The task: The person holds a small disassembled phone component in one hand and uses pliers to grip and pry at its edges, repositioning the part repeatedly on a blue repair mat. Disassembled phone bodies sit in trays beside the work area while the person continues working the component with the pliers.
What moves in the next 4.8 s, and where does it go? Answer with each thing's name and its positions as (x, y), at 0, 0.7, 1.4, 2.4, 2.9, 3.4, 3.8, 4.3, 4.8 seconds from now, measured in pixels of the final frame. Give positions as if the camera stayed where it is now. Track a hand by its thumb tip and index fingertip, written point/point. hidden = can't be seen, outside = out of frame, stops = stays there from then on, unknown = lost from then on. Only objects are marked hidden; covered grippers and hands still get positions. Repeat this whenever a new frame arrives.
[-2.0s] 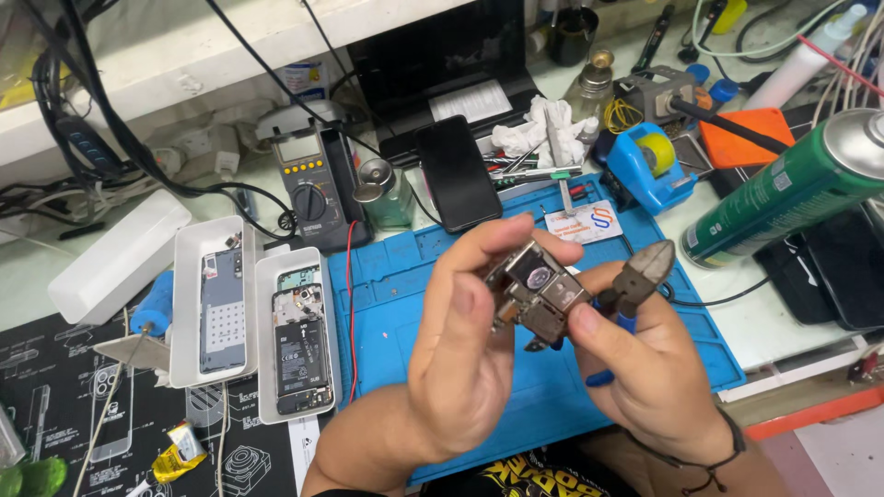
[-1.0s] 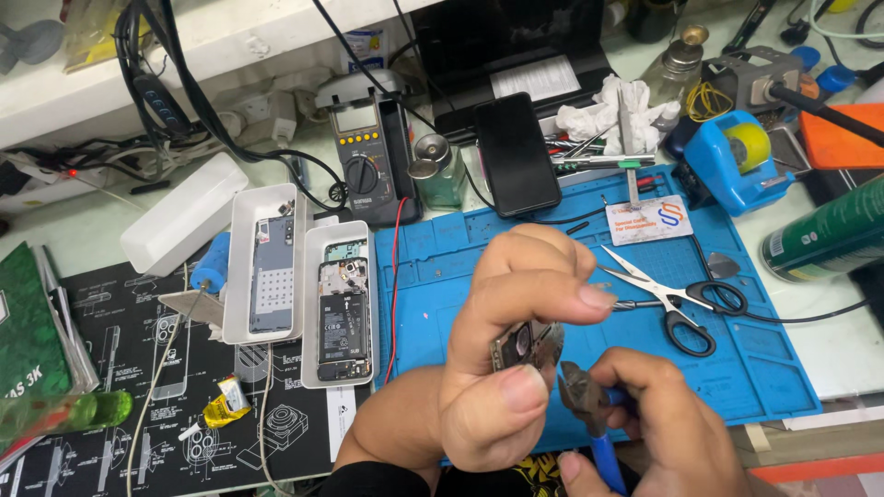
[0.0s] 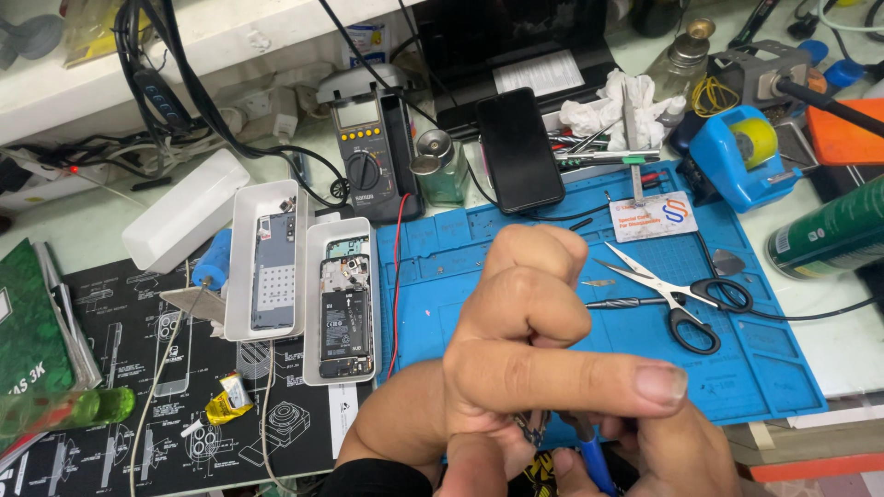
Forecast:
small phone circuit board: (532, 425) (609, 461) (568, 293) (731, 300) (757, 265) (844, 170) (735, 59) (692, 112) (759, 239)
blue-handled cutting pliers: (590, 442) (625, 457) (617, 392) (673, 409) (692, 398) (726, 387) (684, 321) (666, 315) (681, 388)
left hand: outside/(683, 418) (671, 493)/(789, 408) (556, 325)/(649, 285) (805, 331)/(821, 215) unknown
right hand: (575, 460)/(605, 392) (605, 466)/(606, 400) (601, 419)/(613, 339) (648, 415)/(658, 343) (669, 439)/(653, 366) (687, 444)/(690, 339) (645, 341)/(673, 241) (638, 339)/(661, 258) (655, 431)/(649, 345)

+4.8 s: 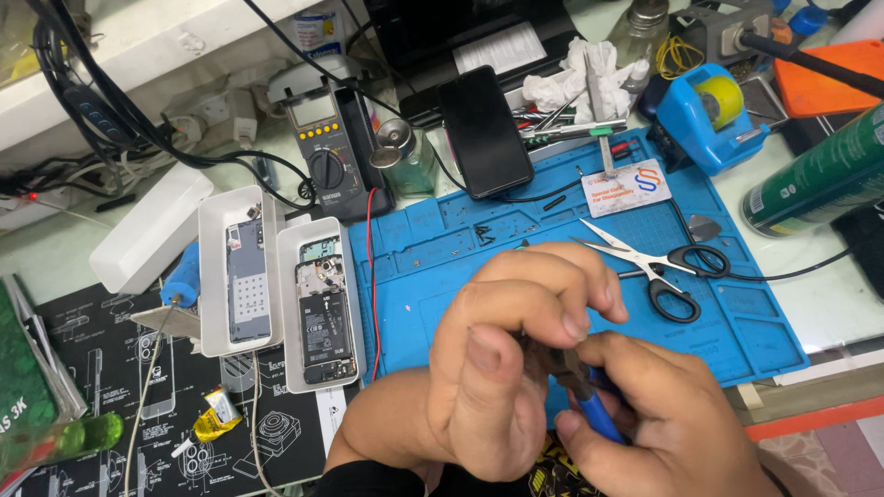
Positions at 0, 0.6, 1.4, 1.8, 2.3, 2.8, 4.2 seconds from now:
small phone circuit board: (528, 345) (496, 321) (530, 352) (536, 350) hidden hidden (508, 388)
left hand: (485, 326)/(555, 311) (444, 300)/(513, 313) (502, 370)/(543, 343) (509, 338)/(546, 324) (505, 337)/(541, 327) (508, 341)/(549, 334) (457, 415)/(559, 368)
right hand: (565, 426)/(561, 360) (565, 418)/(572, 362) (552, 384)/(588, 346) (559, 388)/(579, 340) (558, 389)/(573, 334) (565, 395)/(581, 334) (548, 383)/(584, 331)

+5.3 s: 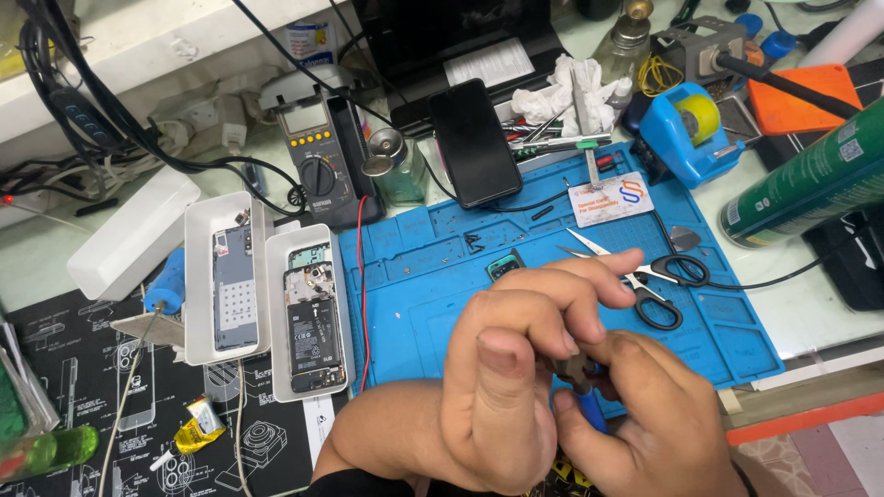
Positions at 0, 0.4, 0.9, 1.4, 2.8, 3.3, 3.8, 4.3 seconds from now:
small phone circuit board: (524, 350) (524, 339) (519, 360) (511, 365) (525, 373) (517, 352) (517, 342) (514, 345)
blue-handled cutting pliers: (584, 391) (586, 384) (601, 406) (604, 404) (586, 399) (592, 394) (595, 386) (590, 386)
left hand: (496, 348)/(564, 346) (472, 307)/(532, 321) (440, 322)/(541, 341) (432, 373)/(573, 354) (499, 405)/(592, 354) (458, 336)/(544, 338) (422, 329)/(541, 321) (424, 346)/(548, 327)
right hand: (567, 394)/(583, 335) (565, 400)/(570, 340) (577, 424)/(586, 343) (584, 421)/(585, 343) (561, 390)/(591, 334) (572, 410)/(581, 341) (573, 415)/(589, 359) (570, 414)/(581, 359)

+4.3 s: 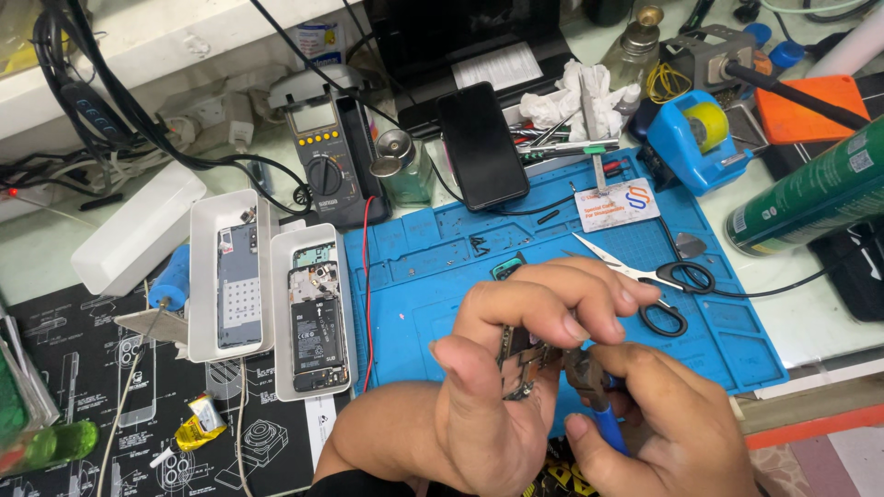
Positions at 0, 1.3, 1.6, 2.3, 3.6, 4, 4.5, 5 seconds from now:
small phone circuit board: (526, 359) (531, 370) (541, 379) (565, 389) (582, 325) (492, 304) (516, 290) (533, 310)
blue-handled cutting pliers: (597, 398) (593, 398) (594, 402) (609, 409) (616, 345) (594, 341) (673, 399) (619, 419)
left hand: (434, 358)/(562, 341) (449, 383)/(610, 302) (474, 409)/(588, 341) (514, 436)/(608, 346) (571, 386)/(606, 284) (361, 353)/(497, 259) (365, 236)/(537, 272) (459, 160)/(624, 302)
right hand: (576, 426)/(588, 370) (579, 441)/(588, 369) (580, 445)/(583, 365) (590, 447)/(584, 354) (596, 361)/(598, 315) (575, 346)/(603, 303) (648, 426)/(628, 422) (632, 451)/(595, 458)

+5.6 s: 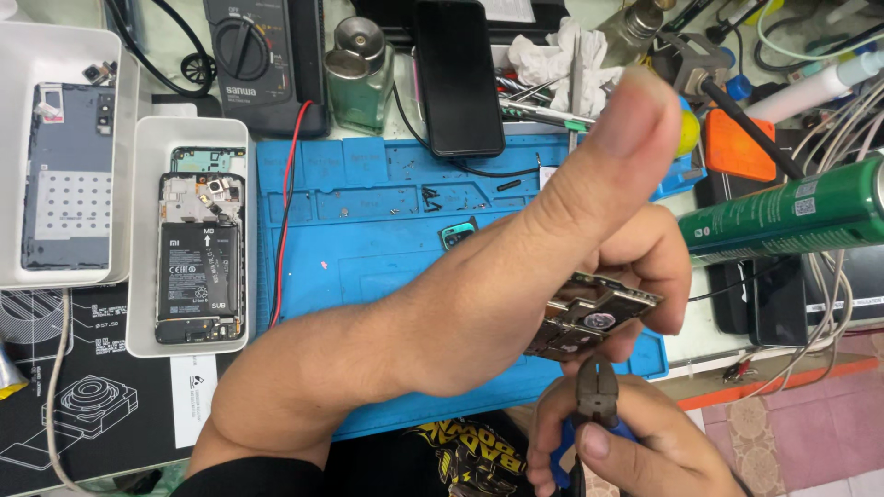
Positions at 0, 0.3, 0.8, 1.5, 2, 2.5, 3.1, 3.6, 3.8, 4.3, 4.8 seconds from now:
small phone circuit board: (587, 316) (591, 307) (602, 304) (625, 303) (629, 299) hidden hidden hidden hidden hidden (708, 220)
blue-handled cutting pliers: (594, 414) (590, 399) (582, 392) (586, 381) (580, 383) (588, 380) (589, 388) (593, 389) (587, 395) (588, 415) (652, 360)
left hand: (609, 76)/(633, 342) (619, 110)/(635, 333) (649, 174)/(676, 252) (685, 137)/(640, 335) (684, 153)/(635, 335) (683, 180)/(668, 315) (748, 184)/(707, 305) (723, 210)/(694, 312) (703, 242)/(672, 307) (641, 333)/(726, 284) (720, 251)/(814, 184)
right hand: (584, 435)/(550, 449) (584, 424)/(558, 443) (576, 418)/(552, 436) (583, 405)/(555, 431) (583, 402)/(549, 418) (590, 404)/(554, 410) (592, 401)/(556, 412) (597, 396)/(565, 408) (593, 401)/(557, 407) (606, 409)/(557, 401) (679, 332)/(641, 336)

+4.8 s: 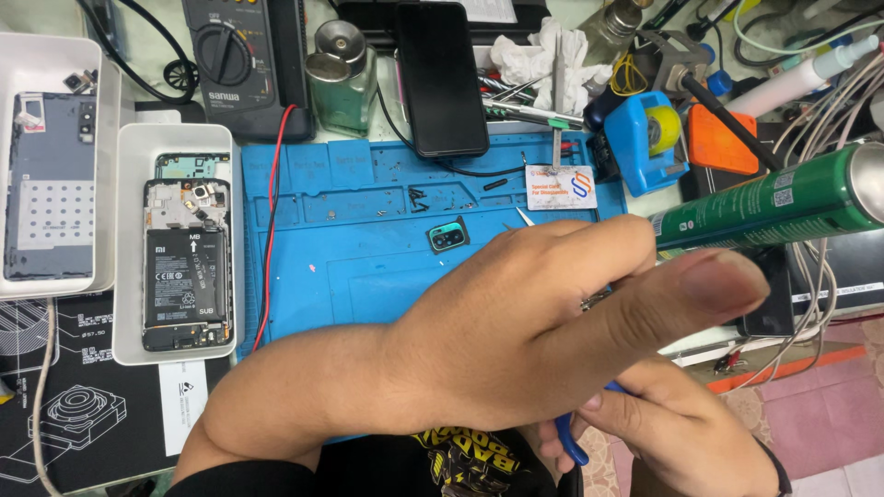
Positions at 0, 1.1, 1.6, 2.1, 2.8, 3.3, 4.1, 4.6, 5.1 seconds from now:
small phone circuit board: (594, 298) hidden hidden hidden outside outside hidden outside outside
blue-handled cutting pliers: (568, 428) (703, 263) outside outside (465, 496) outside (463, 490) outside outside
left hand: (619, 327)/(696, 279) (839, 105)/(754, 171) unknown
right hand: (597, 396)/(559, 397) (705, 263)/(678, 288) outside outside outside outside outside/(464, 474) outside outside

